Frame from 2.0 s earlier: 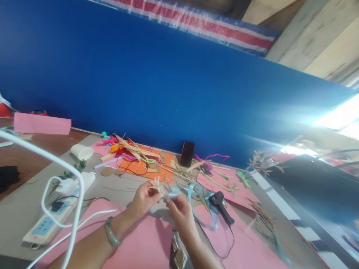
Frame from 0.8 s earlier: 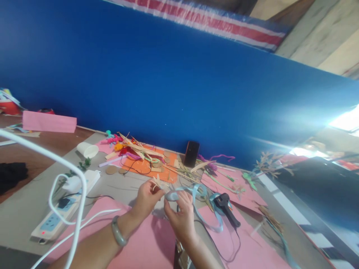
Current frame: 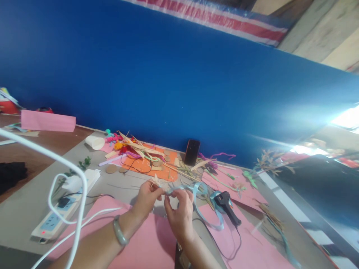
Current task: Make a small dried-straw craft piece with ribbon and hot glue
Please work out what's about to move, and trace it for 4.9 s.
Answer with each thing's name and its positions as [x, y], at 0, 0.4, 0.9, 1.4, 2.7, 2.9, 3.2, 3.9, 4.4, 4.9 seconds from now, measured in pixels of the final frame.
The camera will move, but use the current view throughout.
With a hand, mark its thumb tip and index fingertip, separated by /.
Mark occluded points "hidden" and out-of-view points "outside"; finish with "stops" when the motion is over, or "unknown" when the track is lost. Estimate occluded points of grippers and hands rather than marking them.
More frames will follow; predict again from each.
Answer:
dried straw flower: [156, 182] [159, 182] [162, 181] [164, 180] [166, 181] [167, 182] [167, 182] [172, 183] [171, 185] [171, 188]
left hand: [165, 188]/[158, 189] [167, 189]/[163, 189] [171, 194]/[168, 196] [171, 193]/[168, 196] [173, 195]/[166, 198] [174, 196]/[169, 200] [175, 199]/[171, 204] [175, 198]/[169, 202] [176, 205]/[170, 204] [178, 207]/[169, 206]
right hand: [170, 196]/[172, 194] [171, 195]/[178, 190] [174, 191]/[184, 187] [173, 192]/[178, 190] [171, 200]/[169, 205] [173, 200]/[170, 206] [176, 201]/[174, 209] [173, 204]/[174, 205] [179, 199]/[182, 206] [182, 204]/[184, 213]

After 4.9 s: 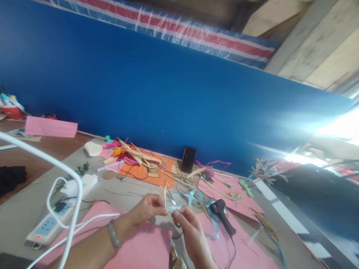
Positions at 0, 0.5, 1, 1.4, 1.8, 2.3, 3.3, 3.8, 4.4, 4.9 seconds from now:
dried straw flower: [165, 194] [164, 190] [165, 190] [165, 190] [163, 189] [162, 189] [163, 191] [160, 191] [153, 183] [149, 180]
black-handled scissors: [173, 203] [173, 203] [173, 203] [173, 203] [173, 203] [173, 203] [173, 203] [173, 203] [179, 210] [185, 217]
left hand: [171, 212]/[163, 212] [168, 209]/[163, 207] [167, 209]/[161, 209] [167, 208]/[163, 209] [167, 208]/[164, 209] [162, 204]/[164, 203] [167, 202]/[163, 204] [164, 200]/[161, 201] [159, 191]/[156, 192] [158, 188]/[155, 190]
right hand: [176, 210]/[177, 219] [172, 214]/[172, 218] [167, 211]/[168, 215] [166, 211]/[166, 212] [167, 208]/[165, 212] [169, 207]/[167, 214] [167, 209]/[165, 217] [166, 216]/[166, 219] [188, 219]/[184, 213] [192, 225]/[193, 225]

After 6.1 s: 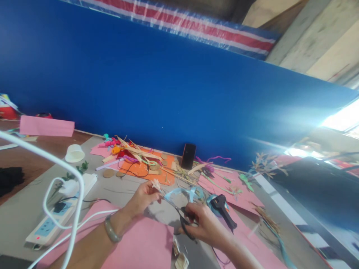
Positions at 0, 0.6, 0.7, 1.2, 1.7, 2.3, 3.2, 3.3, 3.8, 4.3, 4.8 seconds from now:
right hand: [181, 227]/[190, 221] [185, 224]/[191, 221] [186, 223]/[191, 221] [180, 224]/[194, 223] [182, 229]/[194, 224] [180, 223]/[194, 223] [180, 221]/[189, 218] [179, 222]/[189, 218] [178, 222]/[189, 218] [176, 223]/[187, 218] [178, 215]/[187, 217]

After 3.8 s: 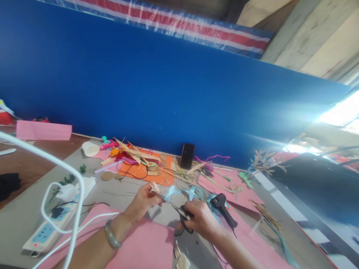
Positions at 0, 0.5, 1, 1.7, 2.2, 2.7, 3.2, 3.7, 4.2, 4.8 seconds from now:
dried straw flower: [155, 188] [155, 188] [156, 188] [156, 188] [157, 189] [157, 189] [155, 187] [153, 186] [156, 190] [164, 191]
black-handled scissors: [179, 210] [179, 211] [180, 210] [178, 211] [177, 212] [176, 211] [185, 207] [180, 220] stops
right hand: [178, 223]/[189, 219] [176, 224]/[187, 219] [178, 216]/[188, 218] [176, 220]/[186, 219] [174, 221]/[184, 220] [173, 221]/[184, 219] [181, 211]/[188, 216] [190, 215]/[189, 223] [167, 205]/[165, 205] [169, 196]/[168, 205]

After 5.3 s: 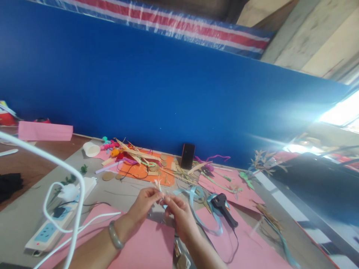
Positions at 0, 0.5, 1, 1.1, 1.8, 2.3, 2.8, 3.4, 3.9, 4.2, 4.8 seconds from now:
dried straw flower: [160, 187] [159, 186] [166, 187] [166, 188] [168, 203] [168, 201] [169, 204] [169, 210] [172, 212] [164, 198] [170, 207]
left hand: [165, 192]/[161, 201] [167, 198]/[161, 204] [166, 198]/[160, 203] [166, 198]/[159, 203] [166, 203]/[161, 207] [167, 202]/[161, 207] [165, 203]/[160, 208] [169, 206]/[162, 212] [168, 206]/[163, 211] [165, 200]/[160, 204] [168, 205]/[161, 210]
right hand: [167, 196]/[162, 202] [165, 198]/[162, 207] [163, 208]/[160, 210] [163, 210]/[161, 210] [172, 207]/[172, 205] [172, 205]/[172, 204] [175, 200]/[174, 211] [173, 205]/[173, 205] [181, 194]/[174, 206] [173, 203]/[171, 208] [170, 197]/[172, 208]

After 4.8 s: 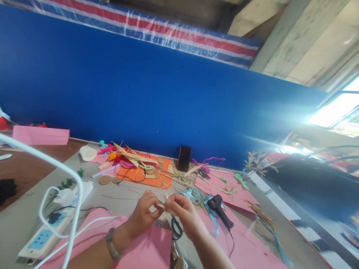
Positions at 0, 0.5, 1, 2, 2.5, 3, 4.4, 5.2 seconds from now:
dried straw flower: [166, 209] [169, 218] [166, 210] [170, 217] [169, 217] [157, 192] [230, 191] [232, 192]
left hand: [165, 207]/[158, 212] [165, 210]/[160, 215] [162, 205]/[158, 212] [166, 211]/[160, 215] [165, 210]/[160, 215] [162, 201]/[156, 204] [160, 197]/[158, 202] [151, 192]/[152, 199]
right hand: [166, 199]/[169, 210] [167, 202]/[171, 214] [172, 204]/[173, 214] [166, 203]/[169, 208] [162, 200]/[166, 208] [161, 213]/[164, 209] [230, 198]/[229, 201] [205, 201]/[202, 209]

